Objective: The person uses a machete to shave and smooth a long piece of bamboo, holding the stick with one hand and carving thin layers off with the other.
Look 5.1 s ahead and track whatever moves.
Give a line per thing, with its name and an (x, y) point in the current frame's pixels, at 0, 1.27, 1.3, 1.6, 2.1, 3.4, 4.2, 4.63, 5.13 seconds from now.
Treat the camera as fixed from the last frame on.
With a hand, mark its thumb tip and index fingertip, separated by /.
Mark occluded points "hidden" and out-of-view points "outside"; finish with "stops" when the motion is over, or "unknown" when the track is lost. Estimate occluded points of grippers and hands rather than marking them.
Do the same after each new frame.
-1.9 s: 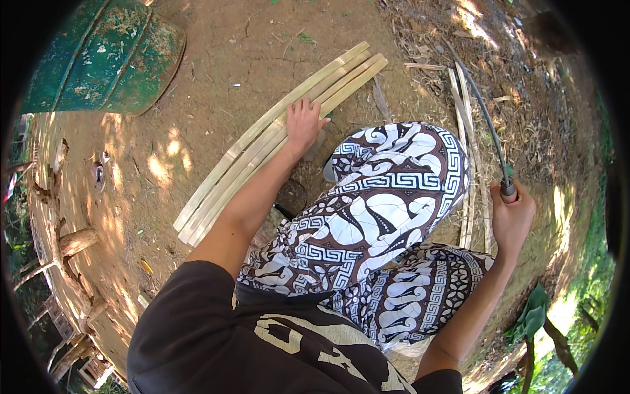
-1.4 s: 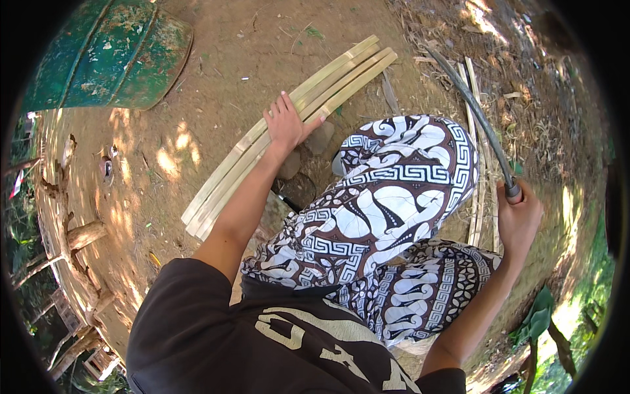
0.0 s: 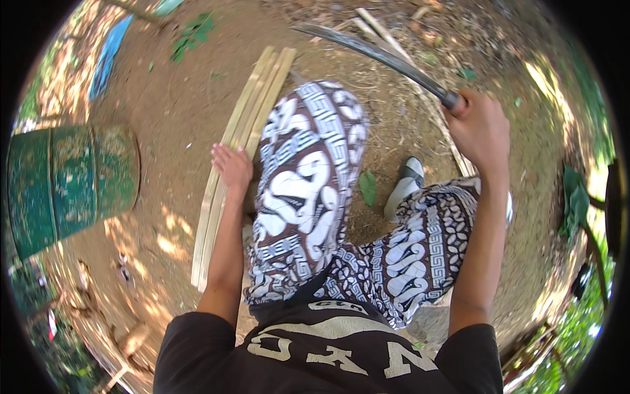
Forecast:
machete with a red-brown handle: (404, 67) (495, 83) (495, 84) (499, 92) (487, 92) (564, 76) (509, 37) (438, 39) (445, 37)
long pale bamboo strip: (435, 114) (449, 148) (449, 147) (450, 151) (453, 151) (364, 12) hidden hidden hidden
left hand: (240, 148)/(219, 145) (452, 182)/(461, 177) (451, 181)/(460, 177) (451, 175)/(457, 174) (459, 187)/(462, 180) (396, 42)/(389, 34) unknown
right hand: (457, 105)/(460, 109) (489, 108)/(487, 100) (491, 111)/(489, 103) (494, 121)/(491, 112) (486, 116)/(487, 110) (543, 86)/(540, 98) (481, 50)/(480, 68) (448, 74)/(445, 77) (429, 73)/(430, 76)

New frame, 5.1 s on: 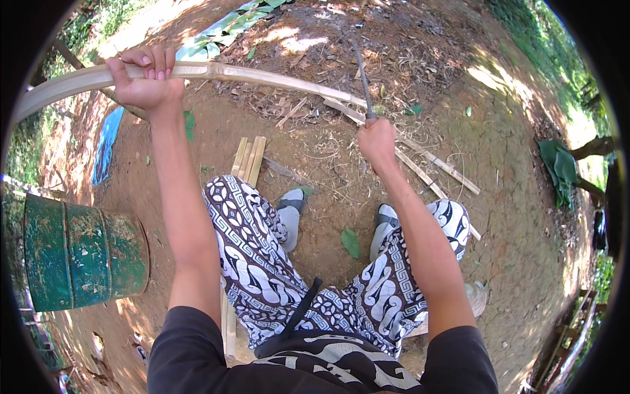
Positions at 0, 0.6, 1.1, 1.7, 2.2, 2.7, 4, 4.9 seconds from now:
machete with a red-brown handle: (366, 94) (361, 112) (430, 121) (518, 147) (544, 277) (536, 178) (374, 82) (418, 68)
long pale bamboo strip: (212, 70) (207, 82) (248, 75) (430, 85) (497, 230) (460, 158) (307, 124) (337, 98)
left hand: (110, 62)/(139, 68) (103, 65)/(134, 71) (129, 48)/(158, 56) (374, 9)/(386, 23) (460, 130)/(462, 148) (361, 68)/(380, 84) (181, 148)/(230, 141) (264, 104)/(263, 138)
right hand: (362, 130)/(365, 132) (368, 143)/(372, 142) (366, 132)/(373, 137) (498, 139)/(491, 156) (525, 267)/(512, 291) (505, 188)/(501, 222) (360, 116)/(368, 115) (385, 95)/(402, 110)

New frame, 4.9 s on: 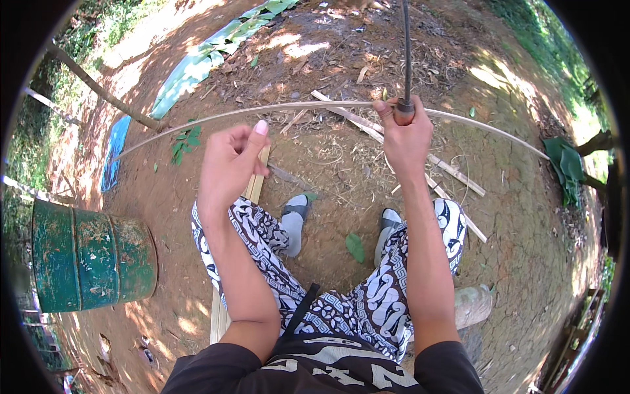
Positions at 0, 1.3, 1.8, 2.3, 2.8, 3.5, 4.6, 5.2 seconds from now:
machete with a red-brown handle: (408, 69) (372, 98) (346, 140) (337, 154) (341, 150) (366, 141) (383, 143) (422, 142)
long pale bamboo strip: (330, 103) (301, 98) (296, 108) (294, 114) (295, 110) (295, 114) (307, 113) (293, 112)
left hand: (259, 113)/(261, 144) (285, 85)/(292, 120) (277, 78)/(301, 121) (268, 82)/(297, 127) (272, 81)/(297, 123) (277, 80)/(299, 125) (287, 103)/(282, 135) (269, 113)/(259, 138)
right hand: (376, 98)/(395, 112) (384, 142)/(399, 160) (367, 175)/(381, 184) (359, 182)/(364, 204) (361, 175)/(370, 196) (379, 170)/(379, 194) (392, 172)/(392, 197) (424, 171)/(416, 194)

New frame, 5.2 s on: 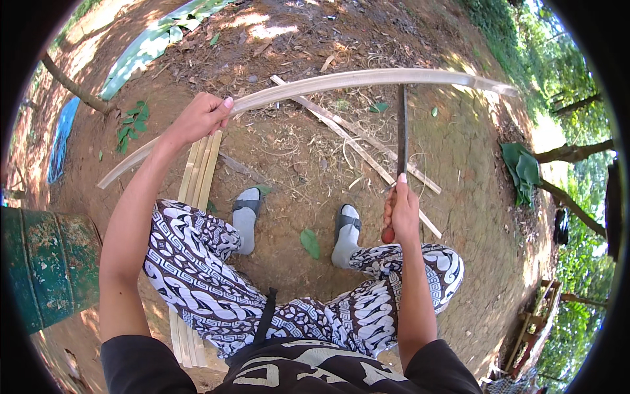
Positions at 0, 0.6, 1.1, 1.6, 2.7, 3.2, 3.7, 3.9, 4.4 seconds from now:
machete with a red-brown handle: (403, 146) (411, 146) (425, 151) (400, 146) (374, 145) (396, 142) (354, 150) (349, 146) (346, 154)
long pale bamboo strip: (262, 98) (262, 109) (259, 110) (261, 106) (257, 106) (258, 107) (260, 111) stops
left hand: (234, 98)/(218, 126) (227, 109)/(207, 134) (217, 113)/(199, 139) (225, 109)/(204, 134) (231, 106)/(211, 131) (234, 107)/(213, 133) (242, 107)/(219, 133) (247, 106)/(225, 132) (246, 107)/(224, 132)
right hand: (402, 177)/(391, 200) (410, 175)/(397, 197) (423, 176)/(406, 196) (402, 173)/(392, 196) (384, 174)/(380, 195) (390, 170)/(379, 192) (365, 176)/(361, 201) (357, 177)/(355, 202) (356, 185)/(356, 210)

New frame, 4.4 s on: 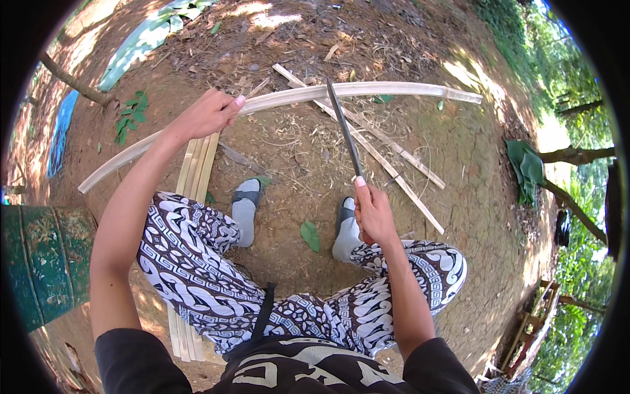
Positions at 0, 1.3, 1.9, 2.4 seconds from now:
machete with a red-brown handle: (349, 146) (345, 147) (391, 141) (375, 144)
right hand: (359, 178)/(359, 204) (355, 177)/(353, 203) (393, 170)/(381, 194) (378, 170)/(367, 197)

